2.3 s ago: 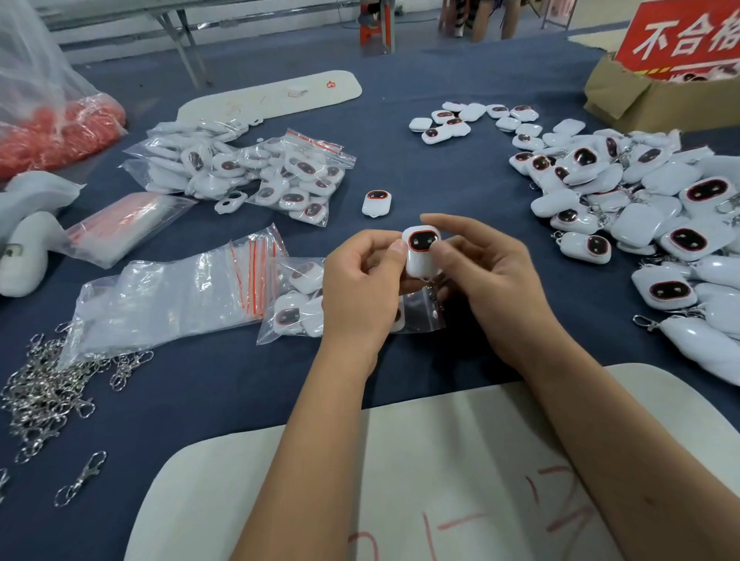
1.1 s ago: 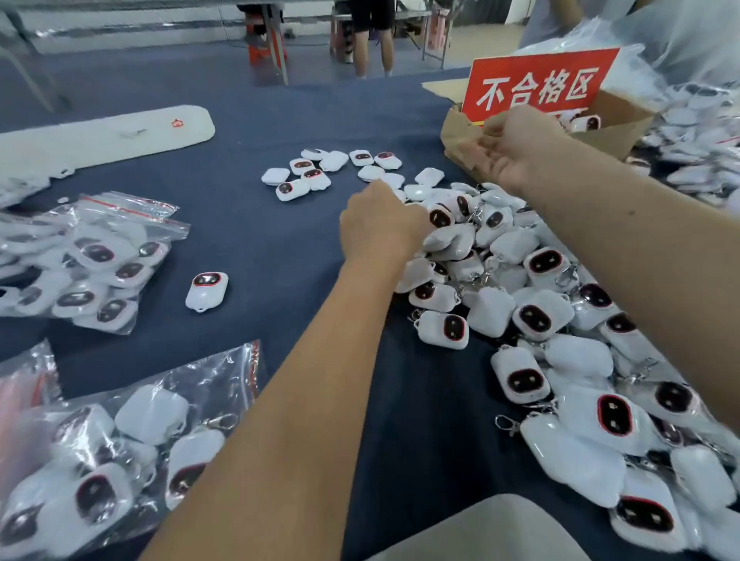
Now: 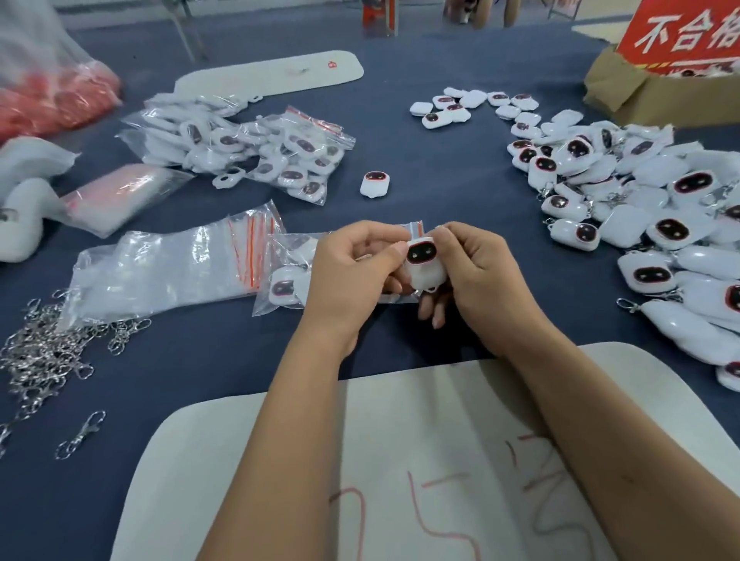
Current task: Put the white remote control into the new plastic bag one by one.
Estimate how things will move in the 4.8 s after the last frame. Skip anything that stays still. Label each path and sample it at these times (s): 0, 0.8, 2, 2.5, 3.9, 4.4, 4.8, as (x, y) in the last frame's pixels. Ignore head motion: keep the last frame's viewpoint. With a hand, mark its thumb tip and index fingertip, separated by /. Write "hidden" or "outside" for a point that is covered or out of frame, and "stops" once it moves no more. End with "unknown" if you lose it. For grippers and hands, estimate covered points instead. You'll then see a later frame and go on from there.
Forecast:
white remote key fob: (424, 263) (418, 254) (420, 254) (431, 235) (437, 139) stops
white remote key fob with clasp: (575, 235) (575, 235) (575, 235) (575, 235) (575, 235) (495, 232) (448, 233)
left hand: (396, 250)/(407, 244) (407, 242)/(408, 239) (411, 241)/(410, 238) (383, 230)/(391, 235) (395, 247)/(402, 245) (413, 240)/(416, 245) (395, 220)/(410, 235)
right hand: (437, 229)/(422, 262) (432, 232)/(415, 238) (427, 238)/(415, 246) (437, 243)/(428, 227) (455, 213)/(448, 185) (491, 243)/(491, 216) (467, 220)/(441, 224)

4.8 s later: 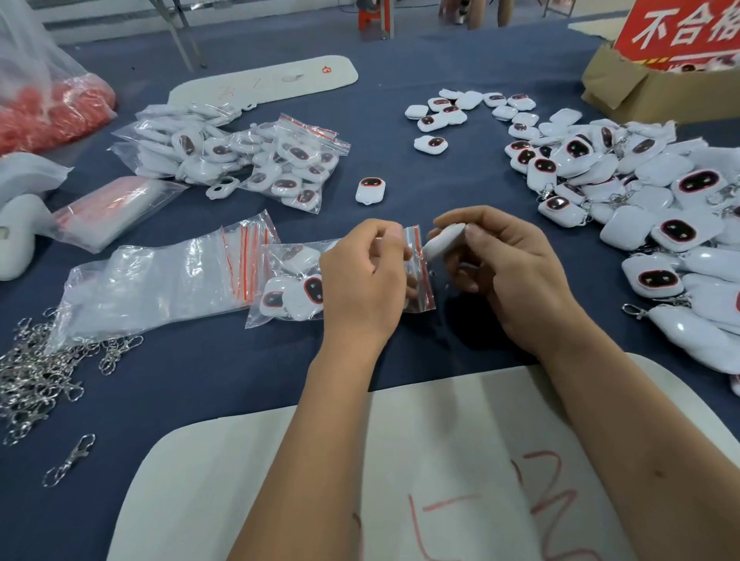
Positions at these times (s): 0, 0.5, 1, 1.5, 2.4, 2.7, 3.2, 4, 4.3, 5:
white remote key fob with clasp: (445, 241) (431, 251) (424, 249) (426, 260) (425, 251) (435, 242) (465, 227) (455, 226) stops
left hand: (390, 229)/(406, 244) (430, 252)/(421, 249) (405, 243)/(411, 252) (402, 246)/(412, 258) (410, 236)/(411, 237) (424, 238)/(425, 232) (438, 256)/(450, 211) (433, 257)/(444, 234) (436, 259)/(448, 231) (335, 236)/(339, 198)
right hand: (465, 227)/(438, 232) (449, 224)/(435, 235) (435, 235)/(422, 236) (442, 229)/(432, 258) (434, 232)/(419, 241) (440, 234)/(427, 234) (473, 219)/(460, 215) (446, 242)/(444, 211) (445, 233)/(450, 208) (456, 220)/(452, 211)

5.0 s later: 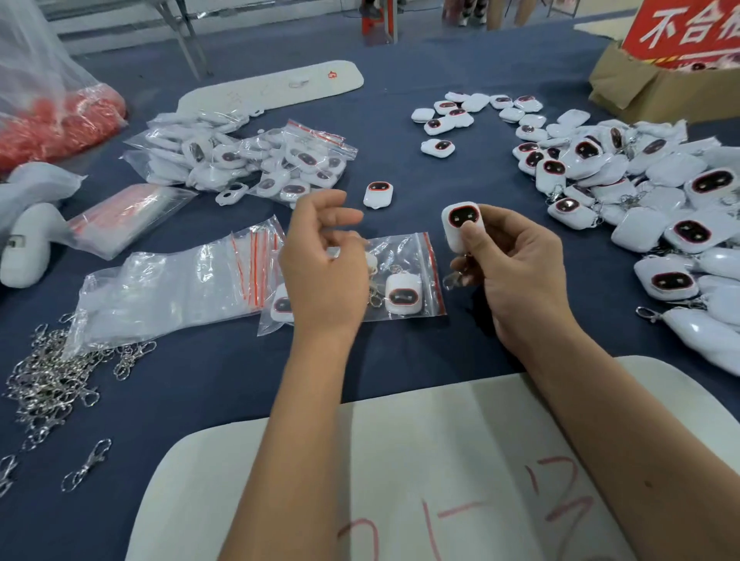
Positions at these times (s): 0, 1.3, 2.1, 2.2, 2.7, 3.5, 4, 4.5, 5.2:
white remote key fob with clasp: (572, 213) (572, 213) (569, 210) (569, 210) (460, 237) (431, 251) (435, 250) (445, 257) (428, 230)
left hand: (344, 241)/(348, 203) (403, 234)/(405, 255) (433, 252)/(439, 277) (432, 268)/(446, 268) (423, 258)/(436, 256) (405, 235)/(424, 238) (420, 239)/(428, 236) (433, 247)/(441, 237) (436, 242)/(425, 227)
right hand: (466, 223)/(461, 214) (426, 259)/(412, 242) (523, 236)/(529, 204) (516, 248)/(542, 208) (463, 249)/(474, 243) (444, 257)/(434, 234) (441, 262)/(441, 242) (452, 246)/(448, 252) (443, 239)/(433, 264)

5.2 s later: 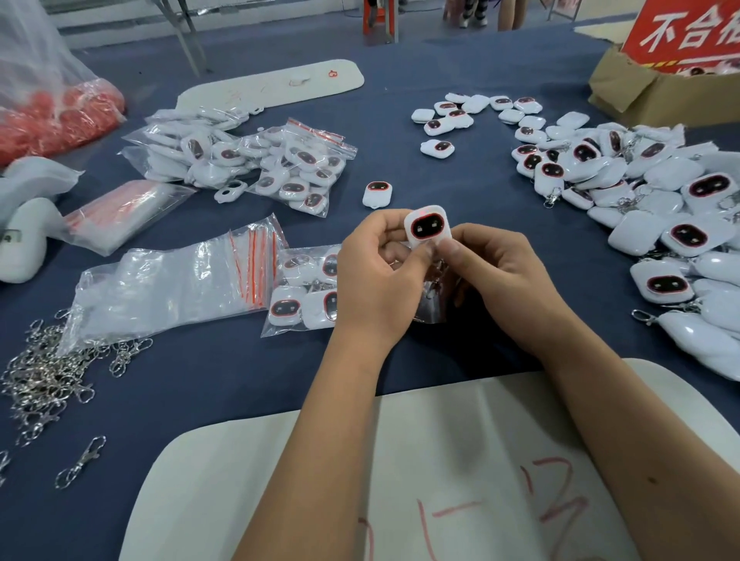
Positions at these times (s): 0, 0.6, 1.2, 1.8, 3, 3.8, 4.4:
white remote key fob with clasp: (427, 230) (494, 199) (445, 236) (430, 242) hidden hidden hidden
white remote key fob: (636, 232) (636, 232) (636, 232) (636, 232) (557, 237) (439, 244) (439, 250)
left hand: (435, 242)/(424, 227) (447, 268)/(438, 263) (397, 258)/(397, 249) (417, 243)/(419, 242) (447, 263)/(453, 258) (423, 239)/(419, 224) (421, 237)/(428, 240)
right hand: (442, 239)/(431, 264) (510, 215)/(496, 224) (470, 229)/(460, 229) (445, 238)/(431, 236) (539, 247)/(551, 200) (450, 233)/(443, 226) (453, 229)/(437, 227)

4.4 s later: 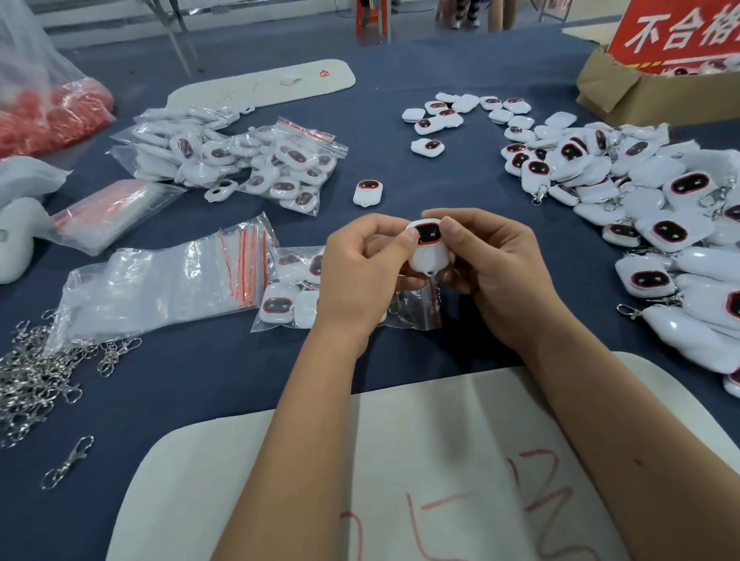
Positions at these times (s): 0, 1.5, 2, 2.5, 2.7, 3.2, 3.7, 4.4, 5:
white remote key fob: (427, 246) (657, 51) hidden hidden hidden hidden hidden hidden hidden
white remote key fob with clasp: (518, 163) hidden (501, 177) (407, 251) (412, 261) (417, 258) (423, 248) (423, 249) (426, 256)
left hand: (410, 235)/(417, 238) (540, 104)/(537, 99) (495, 181)/(496, 187) (387, 234)/(398, 238) (395, 239)/(410, 249) (402, 231)/(407, 239) (415, 241)/(416, 237) (416, 244)/(416, 242) (417, 248)/(420, 244)
right hand: (441, 227)/(425, 224) (659, 55)/(655, 45) (518, 183)/(509, 179) (426, 249)/(423, 250) (429, 247)/(418, 244) (433, 247)/(419, 236) (440, 242)/(426, 224) (431, 242)/(424, 231) (433, 246)/(427, 244)

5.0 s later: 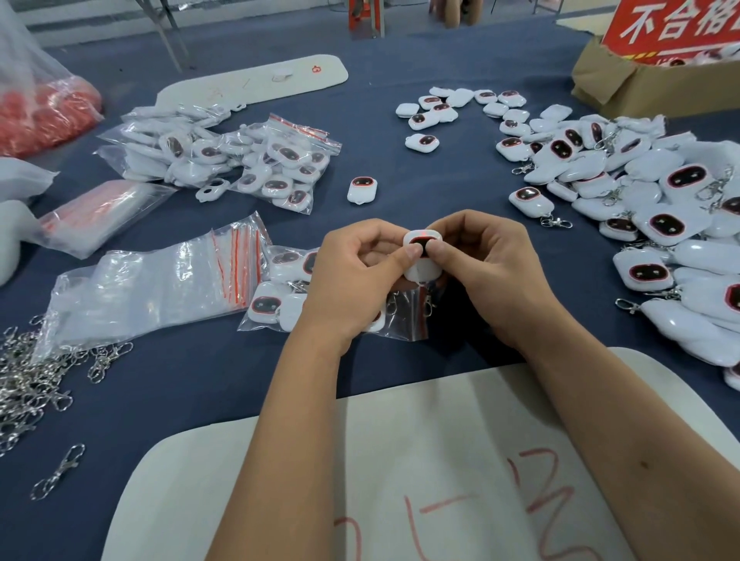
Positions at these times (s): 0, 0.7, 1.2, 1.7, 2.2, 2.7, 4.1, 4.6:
white remote key fob with clasp: (422, 254) (433, 230) (471, 205) (461, 206) (442, 220) (422, 246) (372, 268) hidden
clear zip bag of remotes: (332, 293) (332, 293) (338, 284) (337, 284) (329, 282) (331, 283) (338, 280) (344, 280)
left hand: (413, 246)/(416, 242) (386, 214)/(396, 232) (429, 260)/(422, 250) (416, 246)/(402, 244) (393, 241)/(395, 261) (375, 259)/(392, 253) (267, 216)/(268, 201) (431, 223)/(435, 215)
right hand: (429, 244)/(423, 242) (431, 239)/(432, 220) (477, 207)/(473, 191) (468, 214)/(467, 204) (464, 216)/(454, 207) (433, 238)/(430, 229) (397, 268)/(400, 263) (428, 243)/(411, 240)

